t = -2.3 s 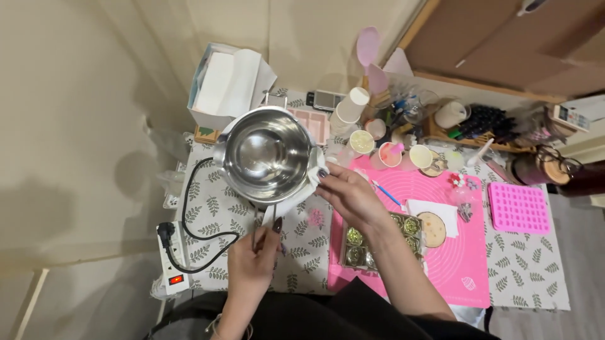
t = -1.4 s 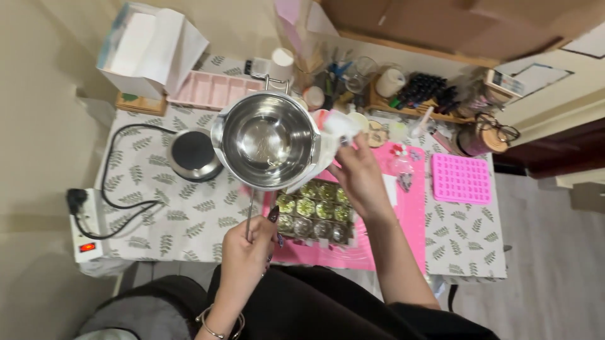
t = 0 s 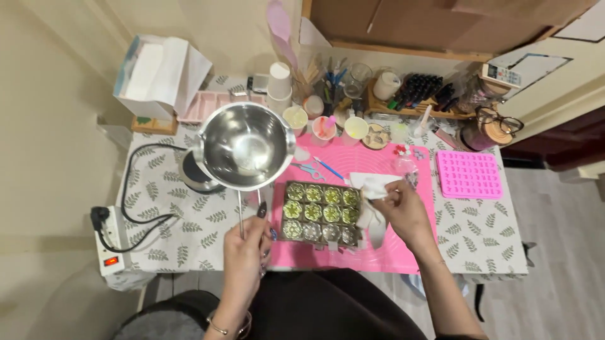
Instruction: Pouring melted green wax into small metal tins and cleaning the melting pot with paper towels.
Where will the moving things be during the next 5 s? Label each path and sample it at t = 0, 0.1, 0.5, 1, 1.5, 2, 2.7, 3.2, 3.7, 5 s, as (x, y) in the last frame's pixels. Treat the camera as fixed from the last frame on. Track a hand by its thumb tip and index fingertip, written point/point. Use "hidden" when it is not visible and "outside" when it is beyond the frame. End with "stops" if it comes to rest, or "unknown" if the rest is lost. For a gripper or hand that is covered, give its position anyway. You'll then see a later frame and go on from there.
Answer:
stainless steel melting pot: (245, 146) (250, 146) (271, 153) (278, 156) (288, 160) (299, 161) (294, 161) (308, 172) (286, 156) (280, 185)
white paper towel: (372, 203) (363, 197) (350, 150) (349, 148) (322, 137) (334, 132) (330, 147) (306, 110) (340, 100) (370, 182)
left hand: (262, 218)/(267, 235) (263, 219)/(268, 237) (278, 229)/(280, 251) (281, 234)/(285, 253) (284, 235)/(284, 254) (292, 237)/(290, 248) (289, 232)/(284, 247) (287, 235)/(279, 252) (275, 226)/(282, 226) (249, 219)/(249, 241)
right hand: (377, 197)/(386, 187) (370, 192)/(376, 179) (364, 160)/(368, 145) (352, 153)/(356, 135) (332, 164)/(326, 150) (332, 154)/(340, 139) (328, 156)/(340, 151) (315, 141)/(317, 133) (352, 115)/(357, 104) (387, 188)/(388, 179)

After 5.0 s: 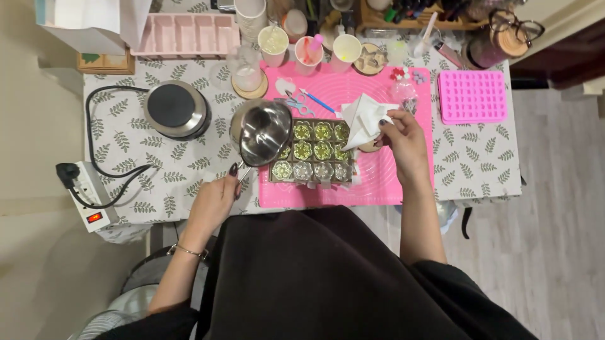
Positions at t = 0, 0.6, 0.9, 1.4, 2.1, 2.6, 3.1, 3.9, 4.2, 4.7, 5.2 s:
stainless steel melting pot: (262, 132) (286, 167) (287, 167) (286, 171) (288, 173) (286, 171) (266, 167) (254, 152) (257, 147) (256, 142) (244, 153)
white paper towel: (365, 120) (369, 124) (371, 125) (371, 130) (366, 131) (372, 131) (342, 150) (283, 149) (259, 133) (258, 152) (241, 158)
left hand: (231, 173)/(236, 195) (262, 214)/(255, 223) (265, 215)/(257, 224) (265, 218)/(255, 228) (267, 221)/(258, 229) (266, 218)/(256, 228) (255, 214)/(262, 230) (243, 203)/(260, 222) (244, 199)/(257, 218) (243, 195)/(257, 215) (232, 202)/(253, 224)
right hand: (384, 126)/(386, 115) (391, 127)/(391, 118) (394, 132)/(394, 121) (393, 135)/(392, 125) (388, 137)/(388, 127) (394, 138)/(394, 127) (359, 155)/(356, 143) (291, 154)/(285, 143) (274, 149)/(261, 140) (261, 157)/(258, 154) (237, 147)/(236, 143)

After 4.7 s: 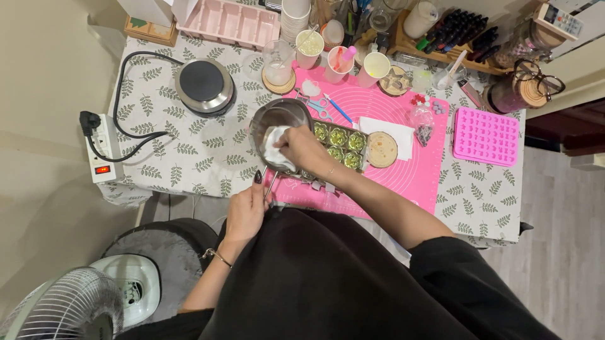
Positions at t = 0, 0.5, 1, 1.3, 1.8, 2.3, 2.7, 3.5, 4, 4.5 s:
stainless steel melting pot: (281, 132) (267, 141) (155, 109) (118, 79) (59, 49) (98, 43) (226, 82) (71, 100) (89, 90) (96, 88)
white paper towel: (276, 146) (260, 148) (156, 111) (156, 111) (156, 111) (156, 111) (219, 74) outside stops
white paper towel: (181, 9) (181, 9) (181, 9) outside (161, 34) (172, 113) (219, 189) (155, 200) (152, 195) (157, 192)
left hand: (259, 180)/(267, 204) (246, 185)/(261, 211) (152, 166)/(185, 184) (121, 141)/(156, 159) (102, 118)/(137, 120) (158, 121)/(163, 126) (193, 150)/(213, 176) (80, 183)/(136, 201) (86, 171)/(135, 196) (89, 164)/(136, 192)
right hand: (281, 149)/(279, 146) (261, 134)/(261, 130) (179, 7)/(186, 10) outside/(193, 7) (189, 64)/(193, 70) (170, 121)/(162, 121) (217, 103)/(190, 87) (234, 138)/(240, 121) (226, 137)/(237, 124) (220, 139)/(233, 124)

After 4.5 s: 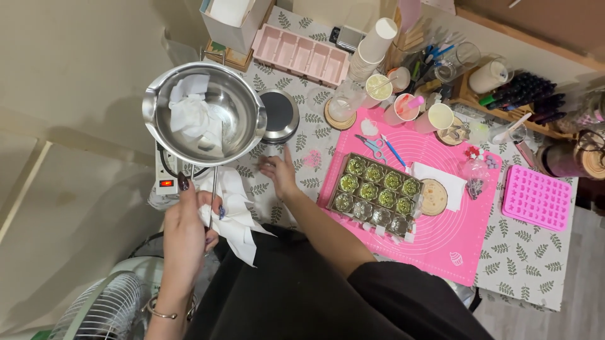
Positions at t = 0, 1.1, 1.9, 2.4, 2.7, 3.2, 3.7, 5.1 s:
stainless steel melting pot: (204, 113) (295, 139) (393, 178) (400, 180) (395, 177) (349, 156) (294, 128) (337, 131)
white paper towel: (195, 113) (195, 113) (400, 188) (396, 200) (394, 190) (421, 165) (474, 177) (462, 223)
white paper towel: (233, 215) (274, 235) (343, 268) (352, 263) (361, 261) (337, 251) (306, 229) (356, 225)
left hand: (184, 182)/(216, 213) (255, 186)/(266, 221) (339, 213)/(335, 243) (354, 218)/(345, 240) (360, 219)/(348, 240) (317, 207)/(323, 235) (271, 193)/(286, 221) (309, 199)/(337, 226)
right hand: (271, 158)/(283, 145) (364, 156)/(368, 145) (387, 186)/(383, 174) (383, 198)/(380, 195) (368, 182)/(359, 176) (407, 169)/(392, 150) (465, 188)/(454, 172) (362, 222)/(345, 209)

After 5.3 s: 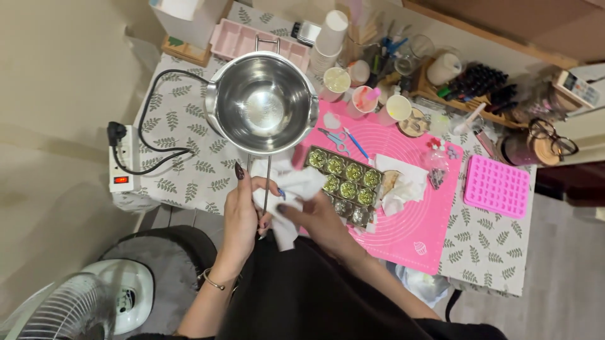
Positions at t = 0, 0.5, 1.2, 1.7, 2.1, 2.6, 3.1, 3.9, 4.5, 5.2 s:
stainless steel melting pot: (262, 102) (271, 125) (289, 131) (289, 124) (290, 124) (290, 117) (280, 117) (259, 120) (279, 126) (274, 110)
white paper towel: (288, 194) (256, 113) (283, 114) (273, 127) (273, 133) (279, 126) (268, 140) (292, 127) (265, 141) (287, 100)
left hand: (240, 172)/(276, 195) (238, 182)/(258, 212) (261, 185)/(272, 215) (257, 179)/(269, 207) (257, 180)/(272, 207) (261, 178)/(267, 206) (256, 183)/(263, 200) (261, 194)/(263, 209) (257, 185)/(267, 220) (263, 177)/(269, 206)
right hand: (289, 205)/(282, 190) (285, 140)/(269, 124) (277, 136)/(282, 130) (288, 140)/(288, 138) (280, 145)/(280, 137) (274, 116)/(272, 109) (274, 126)/(267, 125) (291, 125)/(287, 94) (271, 136)/(265, 130) (284, 98)/(276, 82)

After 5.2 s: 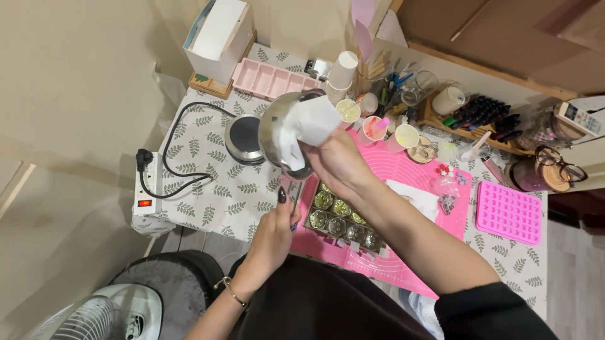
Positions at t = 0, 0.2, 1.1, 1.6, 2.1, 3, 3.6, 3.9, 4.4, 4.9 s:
stainless steel melting pot: (293, 134) (295, 134) (269, 123) (297, 146) (287, 166) (249, 194) (255, 195) stops
white paper towel: (307, 126) (319, 108) (414, 102) (294, 155) (272, 172) (251, 201) (250, 197) (255, 200) (256, 201) (236, 181)
left hand: (282, 196)/(287, 224) (291, 197)/(290, 224) (252, 187)/(265, 221) (268, 204)/(276, 240) (262, 216)/(270, 250) (236, 235)/(233, 235) (242, 237)/(235, 244) stops
right hand: (305, 124)/(297, 110) (314, 116)/(305, 111) (389, 134)/(390, 115) (309, 167)/(298, 163) (280, 176)/(269, 171) (263, 204)/(261, 205) (257, 205)/(253, 196) (253, 202)/(255, 205) (249, 211)/(252, 209) (235, 184)/(244, 193)

